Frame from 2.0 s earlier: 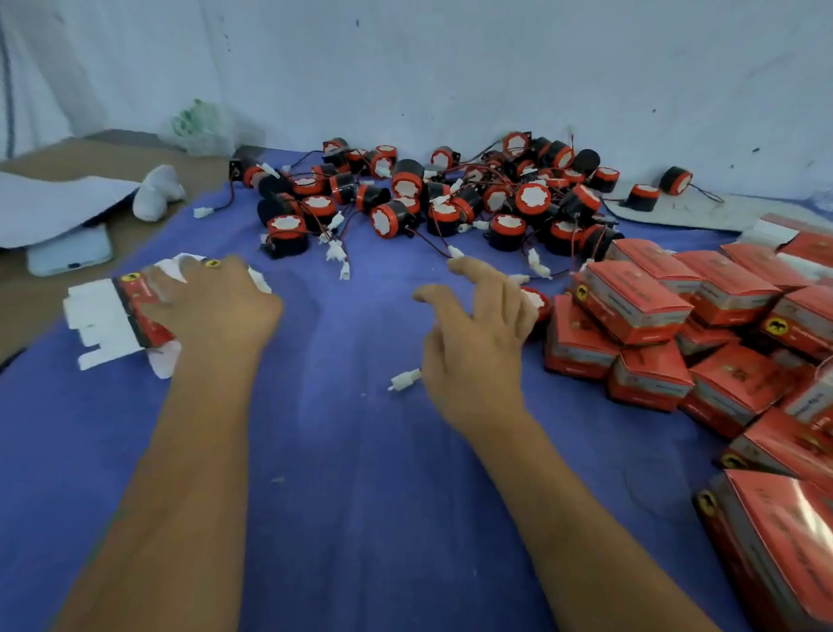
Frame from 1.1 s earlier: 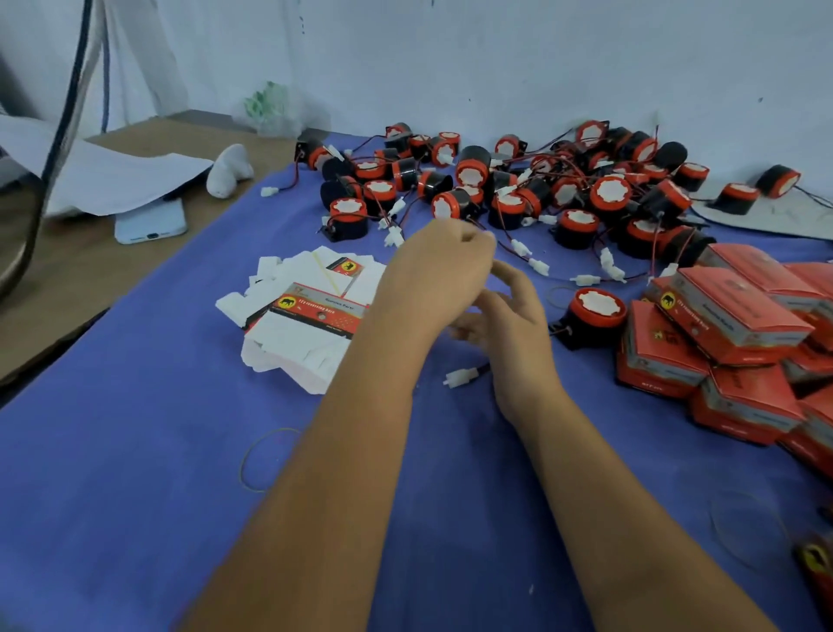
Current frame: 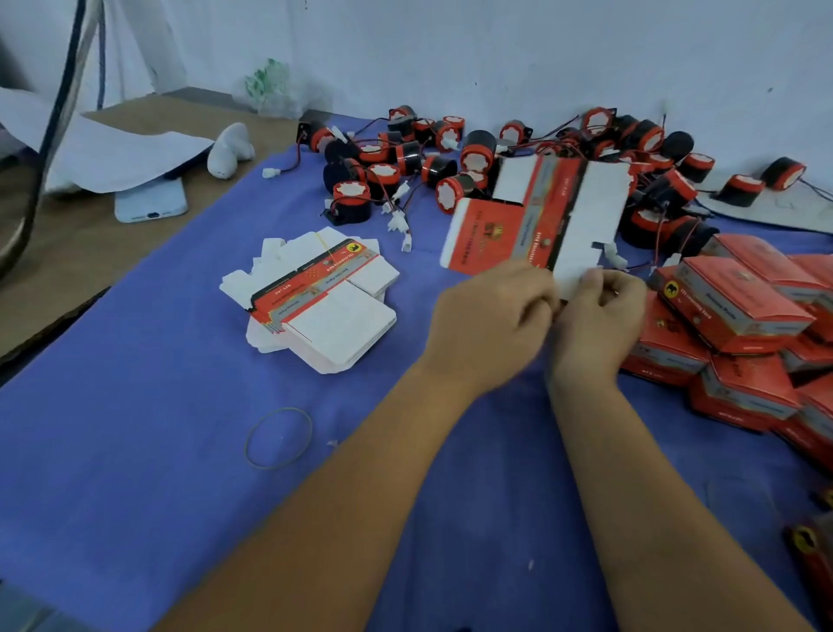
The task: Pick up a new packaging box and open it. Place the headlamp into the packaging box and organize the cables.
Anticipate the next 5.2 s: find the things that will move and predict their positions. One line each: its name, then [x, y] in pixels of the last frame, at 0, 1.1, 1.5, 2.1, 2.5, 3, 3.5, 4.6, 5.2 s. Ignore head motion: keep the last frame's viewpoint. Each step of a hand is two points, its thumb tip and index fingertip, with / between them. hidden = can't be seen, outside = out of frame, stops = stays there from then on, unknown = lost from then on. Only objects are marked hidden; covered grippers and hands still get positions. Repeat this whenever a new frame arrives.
red and white packaging box: [540, 222] [538, 268] [503, 248] [500, 268] [494, 269] [493, 273] [495, 277] [447, 236] [454, 253]
red and black headlamp with cable: [602, 302] [602, 302] [602, 302] [602, 302] [602, 302] [602, 302] [602, 302] [530, 298] [491, 248]
left hand: [535, 295]/[555, 311] [524, 303]/[530, 215] [473, 220]/[485, 178] [477, 250]/[498, 205] [464, 244]/[482, 210] [468, 245]/[493, 229] [479, 256]/[493, 219] [446, 267]/[430, 213] [468, 298]/[454, 236]
right hand: [591, 271]/[590, 275] [597, 264]/[585, 261] [511, 246]/[516, 224] [535, 243]/[501, 230] [517, 255]/[502, 228] [512, 265]/[506, 232] [505, 268]/[510, 242] [502, 292]/[519, 269] [503, 271]/[479, 226]

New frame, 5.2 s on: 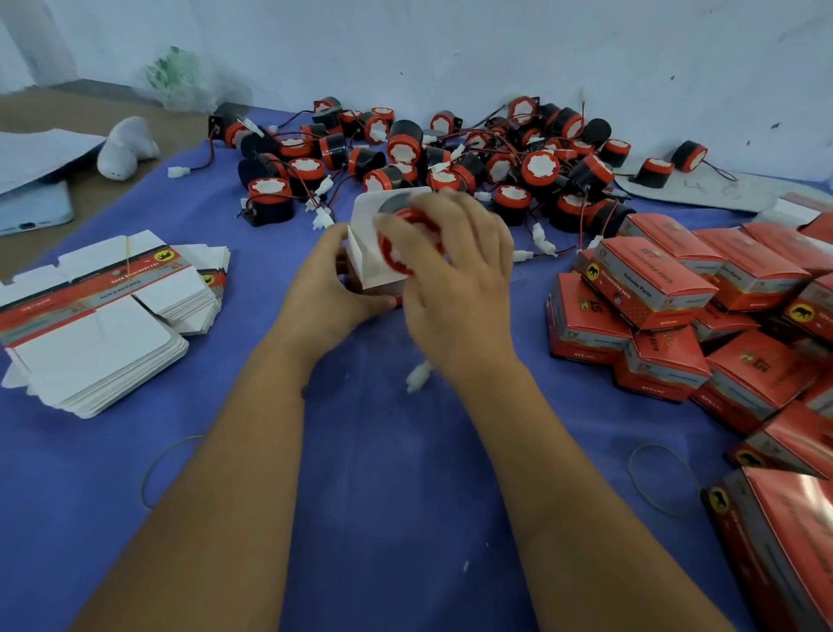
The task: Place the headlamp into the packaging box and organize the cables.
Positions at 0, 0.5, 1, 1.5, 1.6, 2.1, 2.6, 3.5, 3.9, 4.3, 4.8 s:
red and white packaging box: [377, 248] [392, 253] [393, 262] [406, 274] [407, 277] [409, 285] [410, 282] [413, 287] [410, 294] [411, 293] [415, 289]
red and black headlamp with cable: [410, 240] [385, 272] [384, 266] [399, 277] [399, 280] [402, 287] [403, 285] [412, 280] hidden hidden hidden
left hand: [397, 295]/[375, 230] [380, 304]/[387, 249] [399, 298]/[376, 242] [400, 315]/[396, 251] [399, 320]/[398, 255] [400, 327]/[402, 260] [404, 323]/[403, 252] [392, 266]/[404, 243] [395, 291]/[401, 259] [395, 262]/[407, 250] [404, 300]/[412, 256]
right hand: [425, 264]/[394, 218] [384, 290]/[382, 260] [491, 269]/[532, 255] [429, 244]/[408, 253] [424, 243]/[422, 251] [444, 241]/[452, 198] [443, 275]/[437, 244] [441, 269]/[452, 222] [433, 299]/[430, 267] [432, 271]/[434, 250] [437, 288]/[440, 277]

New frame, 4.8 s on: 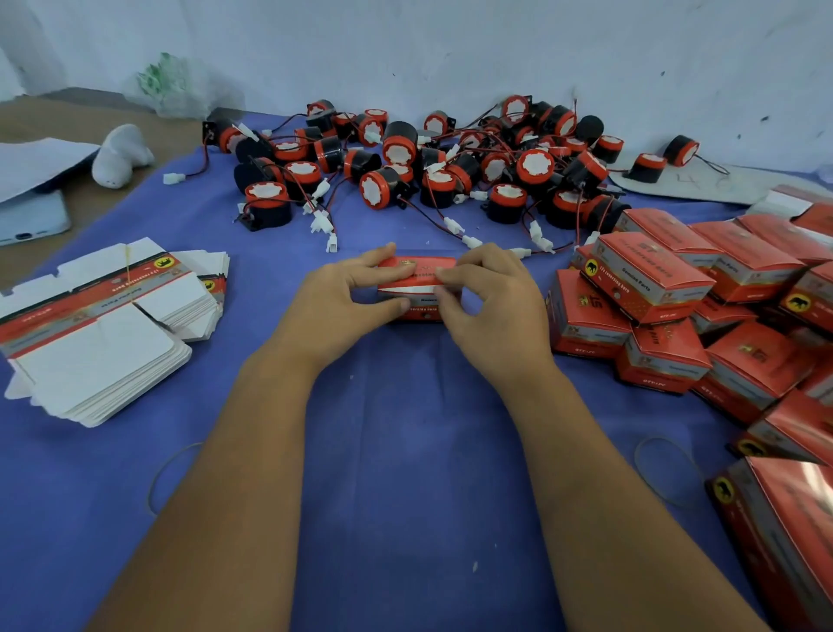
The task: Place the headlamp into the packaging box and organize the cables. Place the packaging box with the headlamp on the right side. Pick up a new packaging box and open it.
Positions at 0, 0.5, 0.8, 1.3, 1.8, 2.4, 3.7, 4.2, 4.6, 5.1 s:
red and white packaging box: [416, 289] [423, 278] [444, 276] [548, 320] [619, 351] stops
red and white packaging box: hidden hidden hidden hidden [150, 303] [238, 300] [295, 225] [310, 269] [347, 271] [441, 247]
rubber-banded stack of flat boxes: [96, 327] [96, 327] [96, 327] [96, 327] [143, 324] [143, 319] [293, 321] [293, 321] [293, 321] [296, 299]
left hand: [405, 301]/[411, 257] [413, 286]/[423, 278] [440, 281]/[440, 259] [255, 256]/[255, 224] [279, 253]/[290, 226] [105, 208]/[119, 170] [241, 179]/[235, 156] [294, 289]/[256, 217] [271, 309]/[279, 258] [221, 272]/[231, 243]
right hand: [438, 288]/[440, 277] [449, 294]/[451, 289] [456, 275]/[458, 223] [450, 272]/[452, 252] [358, 312]/[342, 291] [269, 326]/[248, 308] [385, 237]/[364, 241] [388, 283]/[365, 278] [426, 290]/[401, 275] [464, 247]/[471, 238]

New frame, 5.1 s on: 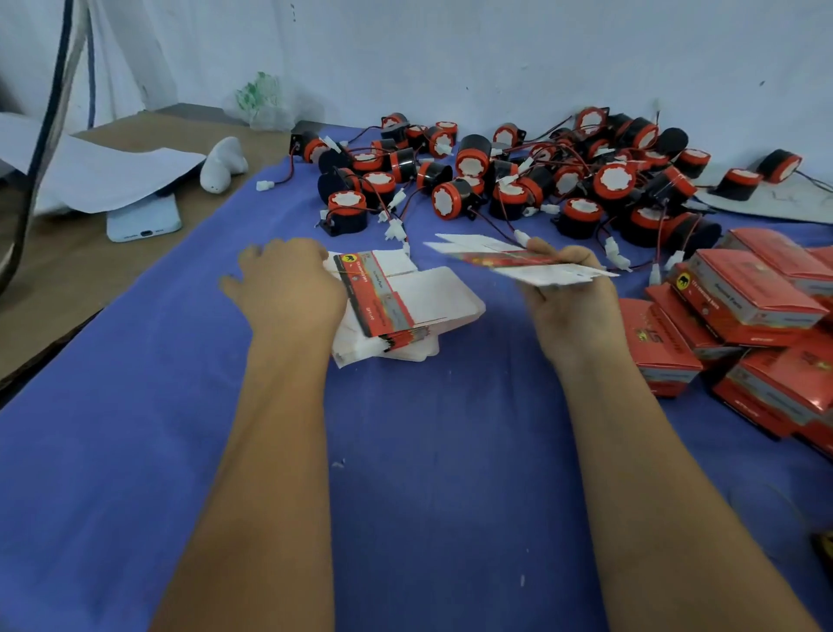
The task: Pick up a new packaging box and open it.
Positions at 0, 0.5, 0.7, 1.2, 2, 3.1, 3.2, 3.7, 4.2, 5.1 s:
red and white packaging box: [518, 261] [557, 256] [552, 251] [483, 236] [566, 270] [519, 274] [515, 274] [512, 277] [511, 278] [507, 287]
rubber-banded stack of flat boxes: [375, 302] [320, 300] [247, 311] stops
left hand: [310, 273]/[319, 247] [424, 300]/[442, 294] [376, 249]/[374, 201] [472, 208]/[454, 193] [595, 280]/[562, 202] [459, 213]/[509, 217] [488, 224]/[515, 220] [486, 252]/[502, 222] [480, 242]/[497, 211] [495, 270]/[501, 229]
right hand: [540, 262]/[551, 253] [576, 278]/[596, 267] [576, 272]/[587, 268] [542, 256]/[535, 307] [630, 265]/[599, 280] [532, 275]/[541, 237] [531, 283]/[537, 237] [540, 252]/[525, 229] [535, 257]/[529, 222] [519, 280]/[525, 242]

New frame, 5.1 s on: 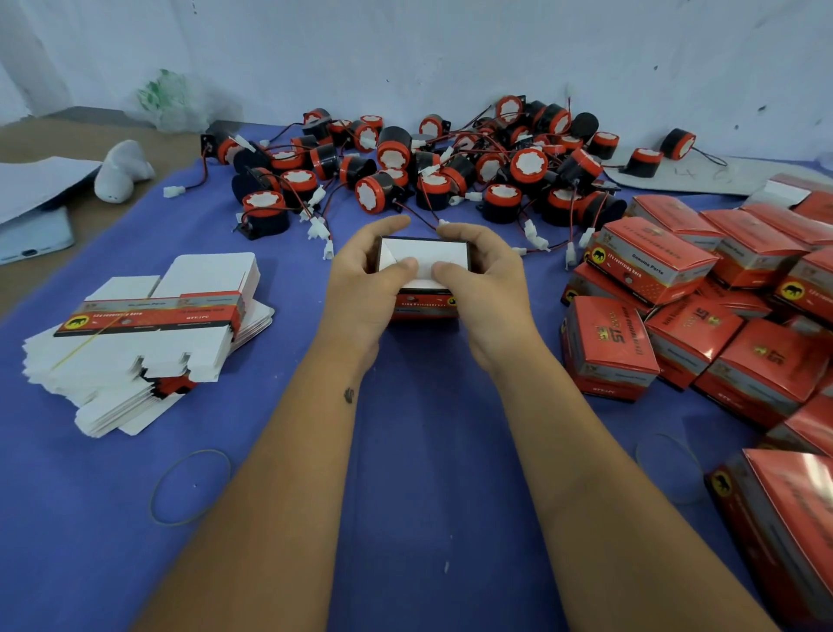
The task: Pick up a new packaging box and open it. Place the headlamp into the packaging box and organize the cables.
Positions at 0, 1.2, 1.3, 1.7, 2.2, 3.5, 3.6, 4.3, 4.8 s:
red and white packaging box: [424, 276] [355, 236] [333, 234] [297, 225] [354, 234] [382, 255] [382, 254] [385, 271] [409, 272]
red and black headlamp with cable: [375, 193] [375, 193] [375, 193] [382, 209] [420, 245] [377, 259] [383, 261] [379, 275] [390, 276]
left hand: [411, 260]/[410, 218] [387, 266]/[298, 201] [364, 260]/[286, 213] [329, 254]/[272, 235] [381, 257]/[326, 230] [389, 307]/[381, 248] [391, 307]/[380, 247] [376, 274]/[383, 240] [390, 271]/[385, 234]
right hand: [435, 268]/[435, 230] [462, 247]/[456, 226] [442, 244]/[444, 216] [439, 259]/[424, 260] [431, 261]/[449, 184] [389, 258]/[399, 266] [388, 252]/[402, 258] [409, 260]/[394, 272] [471, 209]/[488, 199]

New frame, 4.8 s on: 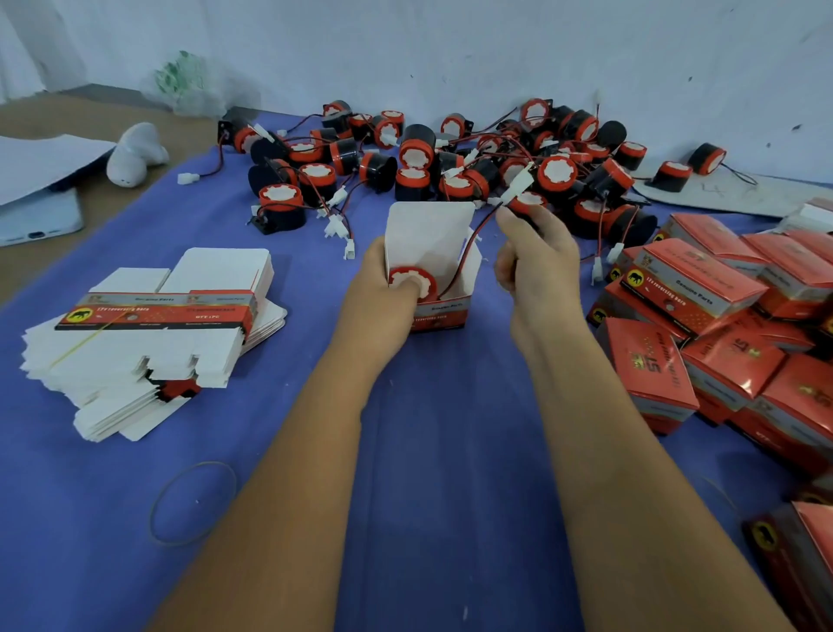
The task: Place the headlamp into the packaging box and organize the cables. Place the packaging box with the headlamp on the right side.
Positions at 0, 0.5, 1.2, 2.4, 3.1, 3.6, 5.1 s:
red and white packaging box: [431, 280] [427, 280] [426, 280] [422, 301] [428, 298] [433, 283] [563, 308]
left hand: [411, 277]/[409, 238] [410, 275]/[408, 234] [409, 271]/[378, 219] [393, 271]/[412, 260] [417, 276]/[425, 249] [409, 288]/[424, 247] [266, 211]/[279, 210]
right hand: [502, 218]/[519, 208] [432, 245]/[425, 222] [448, 274]/[430, 262] [469, 286]/[440, 268] [448, 279]/[443, 260] [454, 289]/[455, 284] [277, 354]/[270, 295]

